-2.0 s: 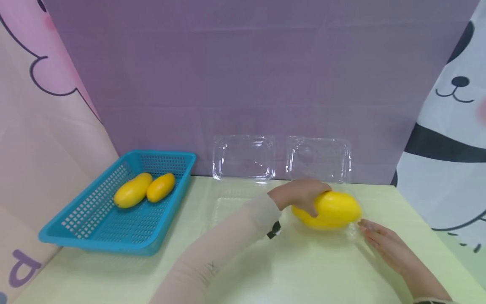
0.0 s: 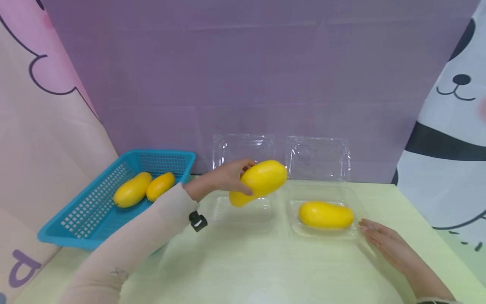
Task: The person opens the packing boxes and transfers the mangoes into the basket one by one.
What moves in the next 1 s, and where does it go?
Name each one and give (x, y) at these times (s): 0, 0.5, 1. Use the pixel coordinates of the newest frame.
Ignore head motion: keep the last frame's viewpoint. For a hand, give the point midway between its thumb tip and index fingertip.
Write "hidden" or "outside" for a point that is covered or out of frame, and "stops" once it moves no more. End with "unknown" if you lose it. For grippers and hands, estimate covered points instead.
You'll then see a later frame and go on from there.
large long yellow mango: (258, 182) (243, 182) (222, 182)
left hand: (257, 180) (240, 179) (219, 178)

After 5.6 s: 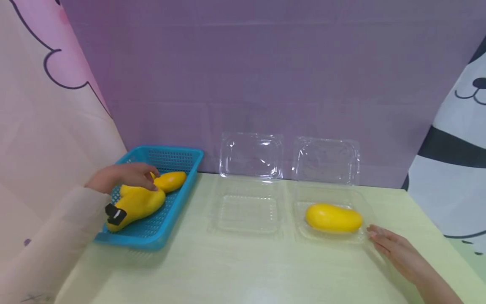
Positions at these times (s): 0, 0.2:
left hand: (161, 184) (172, 181)

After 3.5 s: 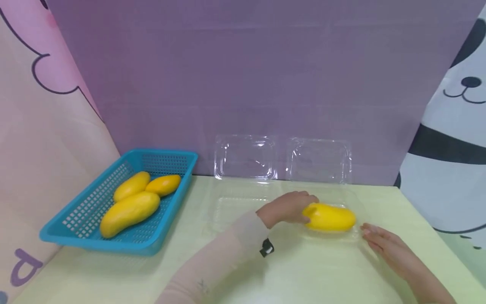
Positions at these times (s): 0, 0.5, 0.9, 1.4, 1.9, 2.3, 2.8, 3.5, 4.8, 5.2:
medium oblong yellow mango: (329, 218) (330, 219) (331, 217) (331, 212) (331, 212) (333, 211) (333, 202) (308, 184) (232, 156) (213, 156)
left hand: (316, 212) (322, 217) (325, 216) (323, 211) (324, 212) (326, 210) (324, 202) (300, 187) (225, 160) (207, 160)

